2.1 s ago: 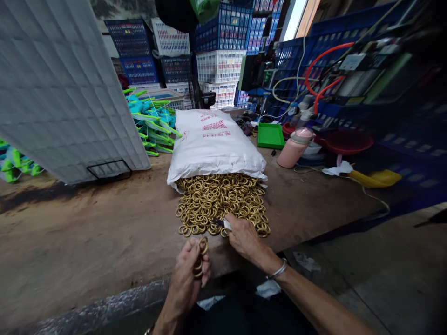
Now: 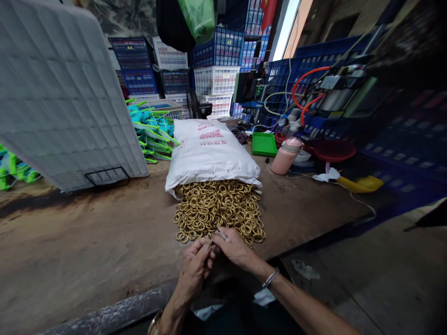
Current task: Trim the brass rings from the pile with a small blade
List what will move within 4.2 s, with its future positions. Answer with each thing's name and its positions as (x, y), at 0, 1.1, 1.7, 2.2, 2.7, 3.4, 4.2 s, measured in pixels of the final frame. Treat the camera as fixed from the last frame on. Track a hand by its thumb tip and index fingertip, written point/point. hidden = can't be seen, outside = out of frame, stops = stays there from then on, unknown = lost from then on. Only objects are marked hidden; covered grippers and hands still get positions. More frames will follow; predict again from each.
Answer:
small blade with white handle: (222, 234) (216, 242) (220, 242) (223, 237) (221, 240) (223, 237) (214, 246)
handful of brass rings: hidden hidden (196, 265) (198, 259) (204, 261) stops
brass ring: hidden hidden hidden hidden (210, 244) (210, 255) (207, 256)
left hand: (212, 242)/(214, 248) (214, 247)/(213, 257) (198, 244)/(203, 242) (202, 243)/(202, 243) (209, 241)/(209, 244) (212, 246)/(211, 250) (206, 245)/(207, 249)
right hand: (213, 234)/(218, 245) (228, 247)/(222, 244) (230, 247)/(224, 237) (226, 240)/(221, 236) (217, 241)/(216, 242) (214, 236)/(219, 244) (225, 252)/(217, 246)

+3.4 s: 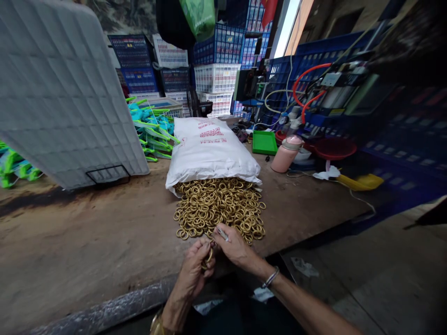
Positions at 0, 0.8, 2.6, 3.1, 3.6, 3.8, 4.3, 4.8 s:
small blade with white handle: (223, 234) (213, 243) (261, 205) (266, 218) (250, 267) (246, 258) (246, 255) (231, 266)
right hand: (214, 233)/(218, 241) (225, 248)/(216, 243) (265, 208)/(264, 206) (265, 218)/(258, 213) (242, 264)/(240, 264) (239, 259)/(242, 273) (236, 253)/(239, 262) (242, 273)/(231, 269)

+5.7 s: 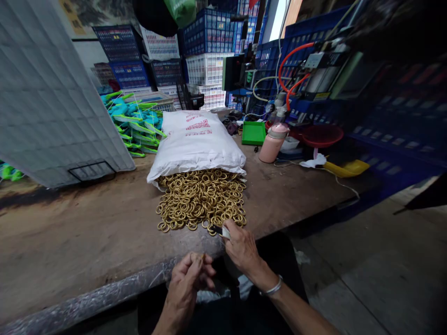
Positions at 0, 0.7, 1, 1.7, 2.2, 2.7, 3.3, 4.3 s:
small blade with white handle: (223, 232) (219, 226) (215, 229) (211, 234) (211, 237) (204, 250) (247, 228) (219, 238)
brass ring: (203, 259) (193, 261) hidden hidden hidden hidden hidden hidden
brass ring: hidden (211, 230) (206, 241) (200, 246) (199, 246) (196, 249) (201, 254) hidden
brass ring: hidden hidden hidden hidden hidden (240, 229) (240, 229) (206, 241)
left hand: (202, 258)/(208, 265) (198, 243)/(199, 244) (200, 241)/(200, 233) (199, 248)/(200, 247) (198, 245)/(200, 258) (196, 248)/(197, 255) (200, 252)/(206, 265) (205, 241)/(206, 248)
right hand: (231, 237)/(223, 231) (221, 228)/(215, 227) (207, 238)/(210, 243) (202, 237)/(206, 249) (203, 236)/(204, 246) (213, 254)/(206, 251) (249, 232)/(248, 229) (210, 236)/(211, 242)

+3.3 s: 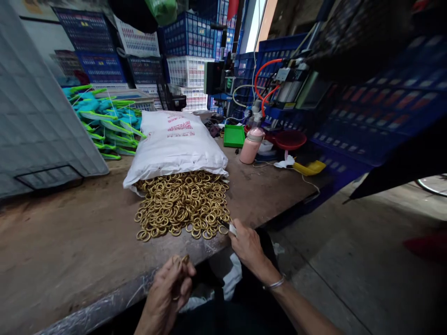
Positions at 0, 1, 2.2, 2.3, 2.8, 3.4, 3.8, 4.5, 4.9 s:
small blade with white handle: (230, 228) (203, 241) (191, 252) (191, 253) (189, 243) (182, 237) (193, 220) (188, 232) (192, 237)
handful of brass rings: (177, 291) hidden hidden hidden (169, 285) (152, 274) hidden hidden hidden
brass ring: (223, 229) (190, 246) (185, 249) (185, 250) (176, 258) hidden hidden hidden hidden
brass ring: hidden hidden hidden hidden hidden hidden (178, 236) (176, 241) (180, 245)
left hand: (184, 259)/(190, 272) (189, 246)/(190, 254) (183, 250)/(184, 257) (183, 250)/(183, 258) (172, 255)/(182, 266) (155, 251)/(156, 255) (171, 238)/(174, 235) (178, 245)/(181, 251) (176, 246)/(178, 257)
right hand: (232, 231)/(231, 229) (194, 240)/(195, 246) (200, 258)/(191, 255) (199, 258)/(192, 254) (199, 247)/(190, 237) (194, 233)/(189, 232) (180, 227)/(183, 232) (178, 235)/(184, 242) (186, 238)/(188, 247)

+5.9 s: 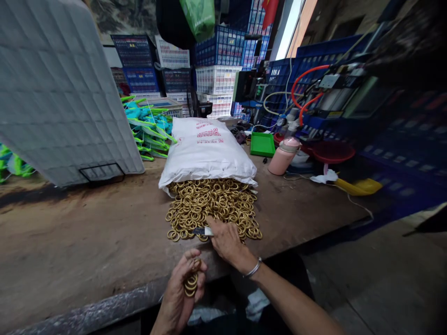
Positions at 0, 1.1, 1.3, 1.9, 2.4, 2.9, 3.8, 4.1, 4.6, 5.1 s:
small blade with white handle: (205, 231) (224, 235) (224, 240) (224, 245) (218, 252) (218, 242) (218, 225) (221, 225) (221, 236) (221, 240)
handful of brass rings: (191, 282) (195, 261) (200, 263) (202, 264) (198, 265) (201, 286) (189, 258) (199, 259) (196, 260) hidden
brass ring: hidden (208, 249) (213, 251) (213, 249) (211, 256) (206, 258) hidden hidden hidden hidden
brass ring: hidden hidden hidden hidden hidden hidden hidden (211, 244) (209, 248) (211, 255)
left hand: (196, 258)/(199, 254) (209, 251)/(208, 255) (215, 253)/(214, 257) (215, 250)/(214, 264) (211, 252)/(209, 263) (203, 257)/(206, 268) (202, 244)/(201, 247) (212, 254)/(212, 243) (210, 249)/(210, 253) (209, 253)/(209, 261)
right hand: (216, 233)/(207, 223) (211, 236)/(215, 248) (212, 239)/(218, 251) (214, 243)/(216, 252) (221, 256)/(219, 261) (226, 250)/(218, 245) (215, 227)/(215, 231) (212, 239)/(216, 240) (209, 239)/(212, 249) (211, 245)/(215, 255)

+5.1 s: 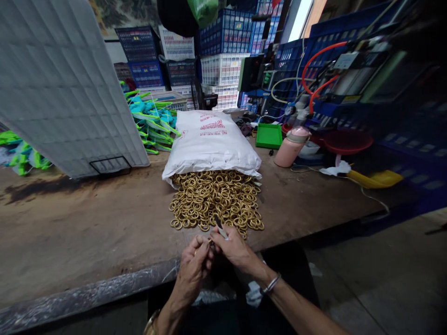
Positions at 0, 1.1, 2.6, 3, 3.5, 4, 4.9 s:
small blade with white handle: (221, 229) (211, 242) (217, 225) (211, 223) (223, 219) (220, 229) (213, 237)
handful of brass rings: hidden (191, 249) (195, 269) (188, 265) (198, 252) (198, 247) (196, 245)
brass ring: (210, 242) (203, 241) (201, 252) hidden hidden hidden hidden
left hand: (209, 241)/(209, 248) (203, 239)/(202, 247) (198, 247)/(206, 256) (190, 246)/(193, 248) (202, 234)/(203, 232) (211, 237)/(212, 235) (209, 233)/(207, 240)
right hand: (211, 233)/(215, 243) (221, 248)/(211, 241) (227, 232)/(220, 223) (223, 226)/(217, 220) (212, 219)/(213, 224) (209, 227)/(212, 232) (223, 244)/(215, 239)

